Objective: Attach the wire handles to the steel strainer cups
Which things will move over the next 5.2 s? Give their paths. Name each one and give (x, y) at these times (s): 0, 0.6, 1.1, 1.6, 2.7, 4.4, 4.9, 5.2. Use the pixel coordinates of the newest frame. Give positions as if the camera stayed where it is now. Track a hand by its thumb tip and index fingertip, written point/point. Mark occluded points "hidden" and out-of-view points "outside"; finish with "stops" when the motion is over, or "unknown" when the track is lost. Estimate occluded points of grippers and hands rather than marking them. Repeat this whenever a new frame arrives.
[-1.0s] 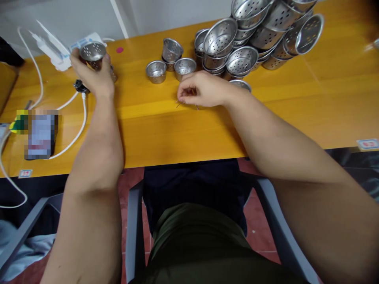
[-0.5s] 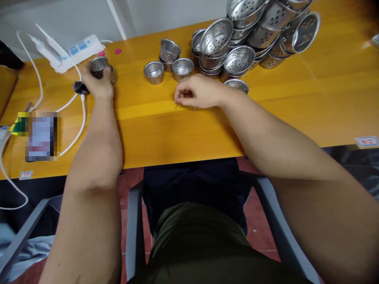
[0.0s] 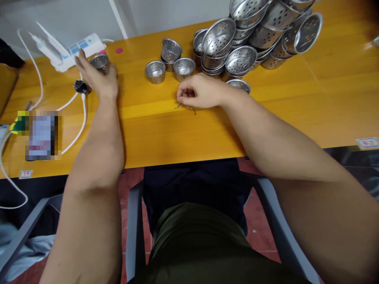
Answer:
perforated steel strainer cup: (155, 72) (159, 77) (177, 77) (183, 83) (179, 76) (94, 57) (96, 55) (98, 54)
thin curved wire handle: hidden hidden hidden hidden (181, 75) (175, 77) (174, 78) (178, 102)
left hand: (114, 69)/(101, 44) (166, 90)/(162, 77) (192, 94)/(181, 62) (180, 106)/(188, 72) (181, 94)/(178, 64) (145, 72)/(124, 76) unknown
right hand: (180, 103)/(182, 103) (170, 94)/(180, 90) (172, 87)/(178, 79) unknown

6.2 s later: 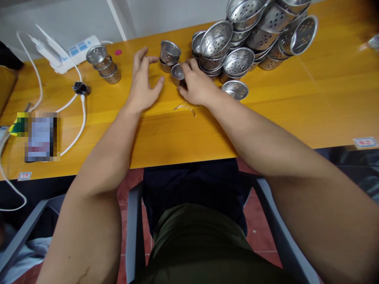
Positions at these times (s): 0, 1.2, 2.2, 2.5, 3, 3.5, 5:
perforated steel strainer cup: (179, 74) (167, 75) (176, 82) (176, 80) (169, 74) (162, 73) (101, 45)
thin curved wire handle: hidden hidden (178, 78) (178, 77) (184, 66) (191, 52) (173, 81)
left hand: (169, 82)/(157, 61) (172, 95)/(172, 59) (180, 101)/(183, 68) (180, 98)/(181, 65) (172, 90)/(170, 60) (195, 113)/(183, 84) (162, 87)/(147, 46)
right hand: (172, 92)/(176, 77) (162, 98)/(172, 93) (171, 72)/(179, 69) (172, 74)/(179, 74) unknown

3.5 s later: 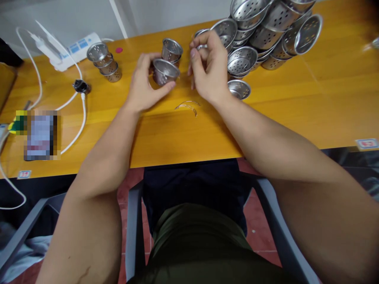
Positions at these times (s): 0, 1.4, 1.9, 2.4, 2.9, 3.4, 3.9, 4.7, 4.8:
perforated steel strainer cup: (165, 72) (102, 43) (98, 45) (94, 48) stops
perforated steel strainer cup: (172, 50) (172, 50) (172, 50) (172, 50) (172, 50) (172, 50) (170, 50) (159, 69) (162, 72)
perforated steel strainer cup: (170, 64) (170, 64) (170, 64) (170, 64) (170, 64) (170, 64) (170, 64) (157, 81) (158, 81)
thin curved wire handle: (193, 50) (175, 80) (175, 82) (174, 92) (178, 107) (177, 107) (182, 109) hidden hidden
left hand: (197, 112)/(185, 83) (163, 86)/(148, 44) unknown
right hand: (182, 43)/(189, 53) (162, 82)/(169, 87) (163, 84)/(172, 87) (168, 97)/(176, 98) (174, 105)/(177, 103) (175, 103)/(176, 104) (167, 77)/(167, 39) (156, 87)/(163, 81) (152, 90)/(166, 85)

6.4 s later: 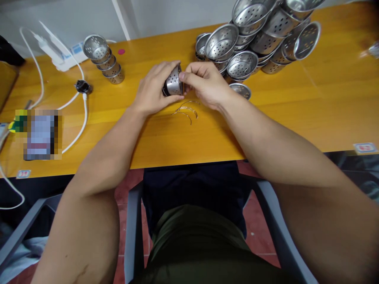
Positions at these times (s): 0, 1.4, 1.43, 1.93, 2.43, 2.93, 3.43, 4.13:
perforated steel strainer cup: (174, 80) (159, 68) (159, 67) (170, 74) (169, 73) (156, 61) (134, 71) (130, 68)
perforated steel strainer cup: (166, 88) (150, 78) (150, 77) (163, 93) (166, 95) (170, 82) (174, 79) (173, 84)
thin curved wire handle: (181, 79) (178, 108) (179, 108) (181, 110) hidden hidden hidden hidden
left hand: (182, 101)/(184, 68) (163, 81)/(156, 58) (162, 81)/(155, 59) (174, 84)/(167, 78) (176, 86)/(168, 67) (155, 70)/(147, 60) (146, 75)/(125, 65) (158, 79)/(143, 75)
right hand: (168, 72)/(187, 83) (172, 110)/(183, 103) (173, 111)/(183, 104) (170, 92)/(178, 84) (171, 85)/(177, 80) (163, 93)/(169, 63) (169, 93)/(177, 90) (166, 94)/(176, 92)

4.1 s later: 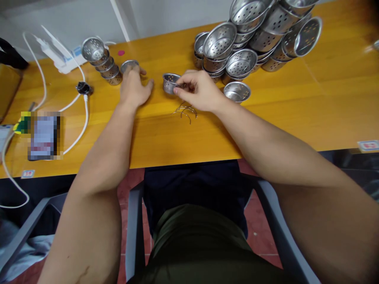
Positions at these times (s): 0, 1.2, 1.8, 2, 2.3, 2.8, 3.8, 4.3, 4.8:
perforated steel strainer cup: (172, 84) (174, 80) (175, 77) (175, 78) (173, 76) (143, 65) (137, 62) hidden hidden
thin curved wire handle: hidden (179, 81) (178, 78) (178, 78) (178, 78) (176, 88) (175, 94) (175, 96) (175, 99)
left hand: (158, 79)/(143, 75) (180, 99)/(182, 64) (180, 97)/(181, 60) (180, 96)/(181, 61) (179, 95)/(176, 60) (156, 76)/(137, 55) (193, 94)/(169, 88) unknown
right hand: (165, 94)/(175, 92) (168, 81)/(183, 85) (166, 80)/(183, 85) (163, 79)/(183, 85) (167, 74)/(186, 83) (163, 88)/(180, 94) (161, 97)/(179, 97) (162, 98)/(179, 99) (163, 101)/(178, 101)

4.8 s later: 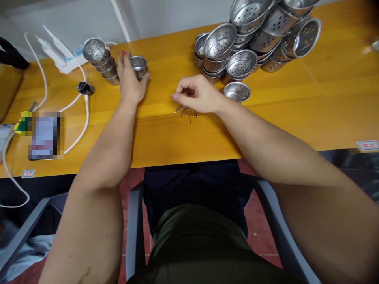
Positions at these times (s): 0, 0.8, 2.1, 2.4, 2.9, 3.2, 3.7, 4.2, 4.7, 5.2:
perforated steel strainer cup: (220, 43) hidden (204, 34) (203, 37) (174, 69) (174, 70) (173, 73) (180, 78) (181, 76) (179, 79)
perforated steel strainer cup: (215, 65) hidden (195, 56) (194, 58) (169, 84) (165, 84) (165, 83) (171, 86) stops
thin curved wire handle: hidden hidden hidden hidden hidden hidden (177, 77) (187, 66) (189, 69) (192, 82)
right hand: (164, 101)/(178, 101) (189, 73)/(185, 52) (196, 71)/(199, 65) (191, 69)/(199, 66) (166, 86)/(178, 86) (164, 86)/(177, 88) (166, 81)/(178, 82) (182, 79)/(187, 71) (181, 69)/(181, 70) (179, 70)/(185, 67)

